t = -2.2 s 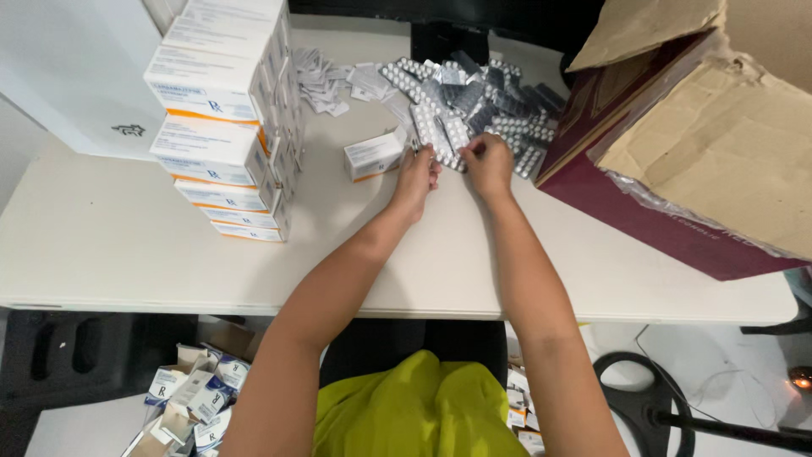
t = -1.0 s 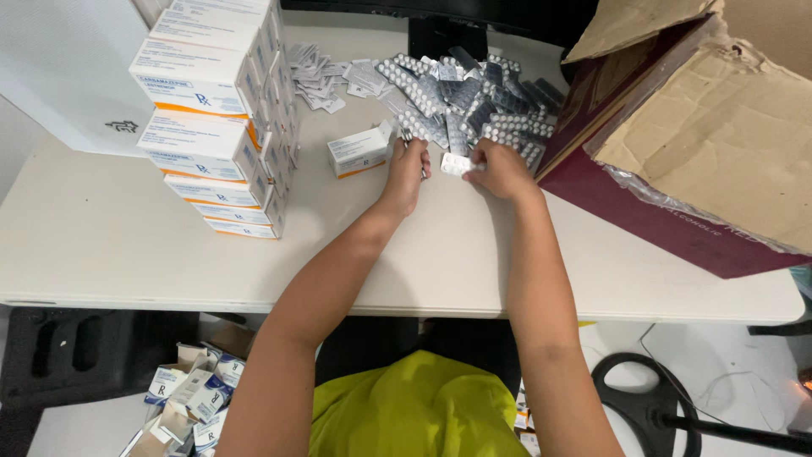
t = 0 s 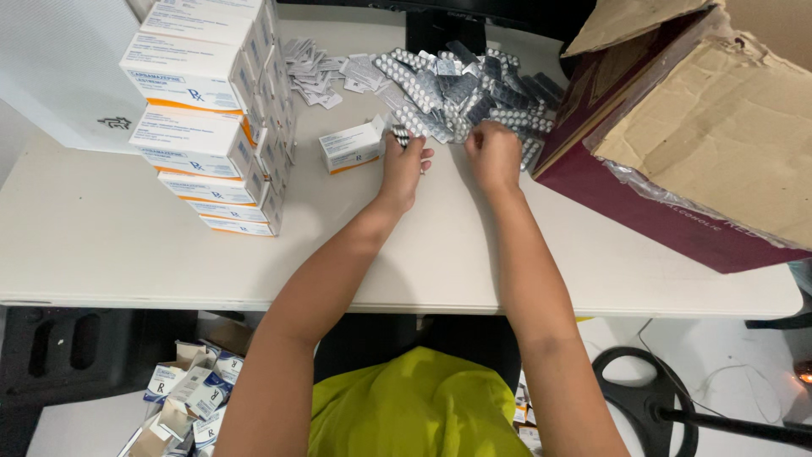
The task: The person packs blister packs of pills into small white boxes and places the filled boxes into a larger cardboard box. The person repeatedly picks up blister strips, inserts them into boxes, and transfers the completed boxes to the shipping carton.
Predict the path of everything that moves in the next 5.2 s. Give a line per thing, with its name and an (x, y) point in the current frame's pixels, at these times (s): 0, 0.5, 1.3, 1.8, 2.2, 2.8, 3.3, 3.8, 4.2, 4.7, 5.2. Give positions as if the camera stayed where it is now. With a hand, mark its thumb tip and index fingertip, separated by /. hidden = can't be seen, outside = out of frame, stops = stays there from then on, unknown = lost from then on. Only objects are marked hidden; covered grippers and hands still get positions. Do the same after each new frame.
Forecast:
stack of silver blister packs: (407, 145) (405, 142) (418, 142) (416, 145) (420, 142) (417, 147) (415, 145) (423, 144) (436, 158) (432, 159) (423, 152)
left hand: (422, 138)/(414, 133) (420, 134)/(407, 128) (433, 134)/(425, 118) (433, 139)/(424, 136) (438, 137)/(433, 124) (441, 136)/(430, 141) (431, 131)/(434, 133) (441, 141)/(442, 147) (449, 142)/(458, 155) (444, 141)/(449, 145) (429, 129)/(434, 132)
right hand: (469, 135)/(472, 135) (443, 148)/(444, 145) (434, 139)/(440, 139) (496, 144)/(506, 132) (455, 133)/(449, 132) (478, 176)/(491, 162) (483, 123)/(487, 124) (429, 196)/(442, 110) (420, 198)/(434, 108) (427, 203)/(431, 111) (494, 144)/(504, 132)

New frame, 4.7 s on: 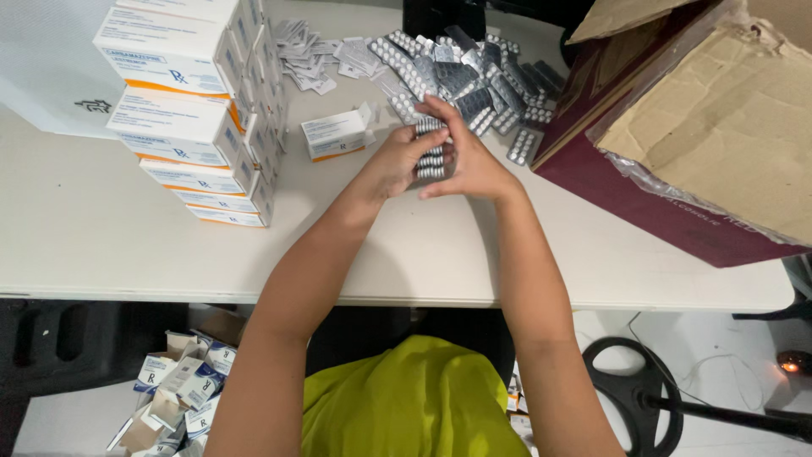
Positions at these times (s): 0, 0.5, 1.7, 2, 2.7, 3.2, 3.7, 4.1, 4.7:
stack of silver blister packs: (430, 149) (420, 140) (417, 143) (417, 142) (425, 148) (425, 152) (421, 135) (417, 128) (417, 128)
silver blister strip: (521, 146) hidden hidden (450, 117) hidden hidden hidden hidden hidden
left hand: (442, 130)/(447, 134) (427, 117)/(432, 120) (434, 129)/(428, 120) (433, 124)/(432, 120) (438, 131)/(444, 129) (438, 128)/(447, 130) (439, 129)/(439, 120) (434, 119)/(425, 103) (434, 119)/(426, 102)
right hand: (424, 194)/(430, 97) (493, 134)/(503, 121) (491, 153)/(493, 133) (463, 131)/(456, 109) (422, 194)/(426, 106) (409, 190)/(418, 104) (425, 178)/(442, 87) (438, 135)/(437, 123) (439, 135)/(438, 121)

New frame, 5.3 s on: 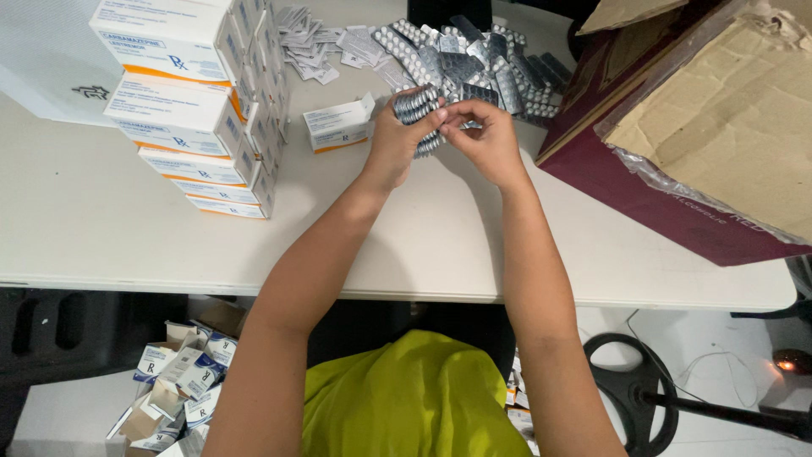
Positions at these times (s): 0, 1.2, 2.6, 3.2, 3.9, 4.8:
left hand: (440, 111)/(429, 90) (441, 112)/(429, 88) (432, 116)/(423, 106) (435, 118)/(430, 112) (434, 121)/(427, 114) (433, 115)/(423, 110)
right hand: (443, 128)/(444, 114) (448, 122)/(450, 111) (437, 133)/(441, 119) (494, 178)/(498, 155) (455, 211)/(466, 163) (451, 95)/(422, 87)

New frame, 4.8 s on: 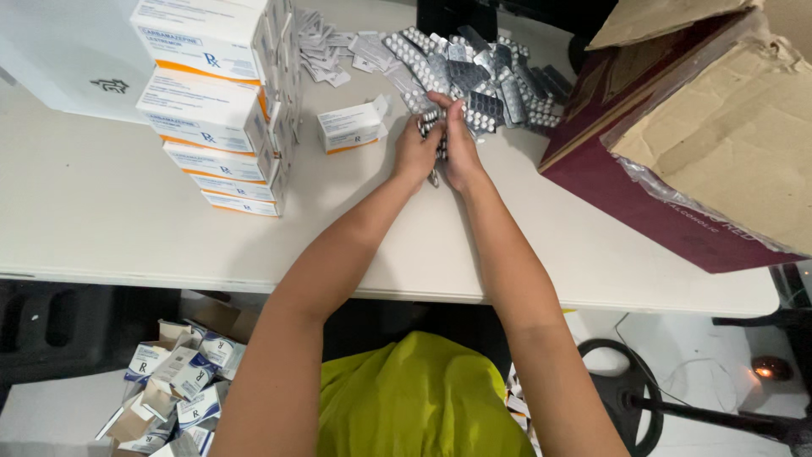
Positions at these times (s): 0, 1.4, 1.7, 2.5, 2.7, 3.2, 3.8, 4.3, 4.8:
stack of silver blister packs: (434, 135) (431, 137) (435, 141) (450, 148) (450, 149) (432, 130) stops
left hand: (441, 124)/(431, 119) (444, 116)/(436, 104) (445, 124)/(433, 112) (448, 113)/(455, 116) (447, 115)/(461, 115) (451, 118)/(436, 94) stops
right hand: (461, 105)/(431, 97) (426, 204)/(443, 101) (420, 183)/(438, 104) (432, 187)/(448, 99) (432, 189)/(449, 98) (450, 142)/(464, 94) (456, 134)/(453, 121) (452, 135)/(452, 119) (443, 148)/(452, 121)

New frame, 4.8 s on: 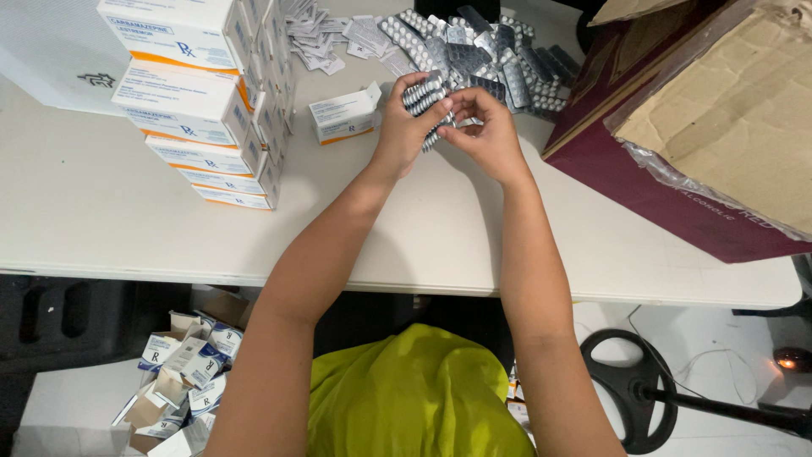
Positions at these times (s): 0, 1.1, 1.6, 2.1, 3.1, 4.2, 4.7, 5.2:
left hand: (444, 102)/(430, 75) (441, 100)/(427, 77) (440, 96)/(426, 77) (440, 98)/(425, 78) (431, 91)/(416, 64) (444, 98)/(443, 92) stops
right hand: (440, 133)/(449, 104) (434, 137)/(448, 99) (431, 139)/(447, 93) (432, 139)/(446, 93) (418, 137)/(434, 84) (420, 135)/(442, 94) (447, 119)/(442, 105) (449, 115)/(443, 102)

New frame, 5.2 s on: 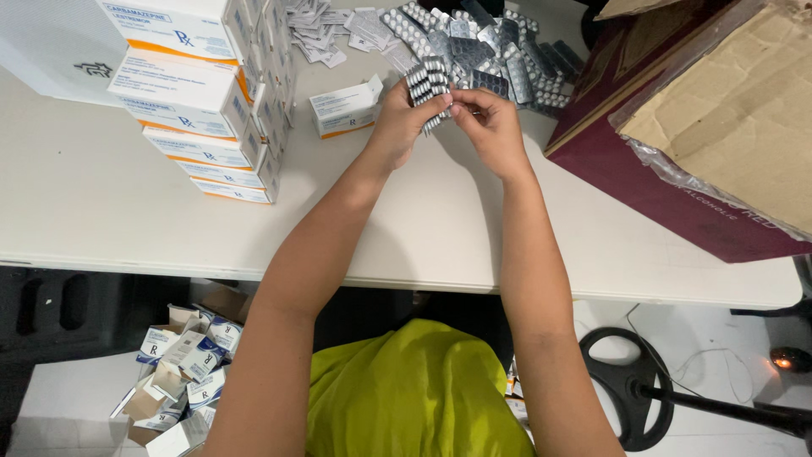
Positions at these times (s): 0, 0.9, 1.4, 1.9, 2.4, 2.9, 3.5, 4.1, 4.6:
stack of silver blister packs: (430, 94) (429, 95) (432, 96) (433, 97) (433, 97) (432, 97) (423, 100) (423, 98) (497, 74)
left hand: (445, 97)/(443, 82) (445, 96)/(434, 58) (445, 96)/(433, 59) (446, 98)/(435, 63) (443, 96)/(431, 62) (444, 94)/(433, 64) (432, 85)/(423, 63) (436, 81)/(422, 66) (379, 126)/(355, 54)
right hand: (453, 109)/(448, 96) (444, 120)/(446, 79) (448, 118)/(450, 79) (439, 126)/(450, 79) (437, 126)/(450, 79) (438, 128)/(449, 78) (417, 140)/(432, 86) (419, 123)/(446, 85) (496, 82)/(496, 82)

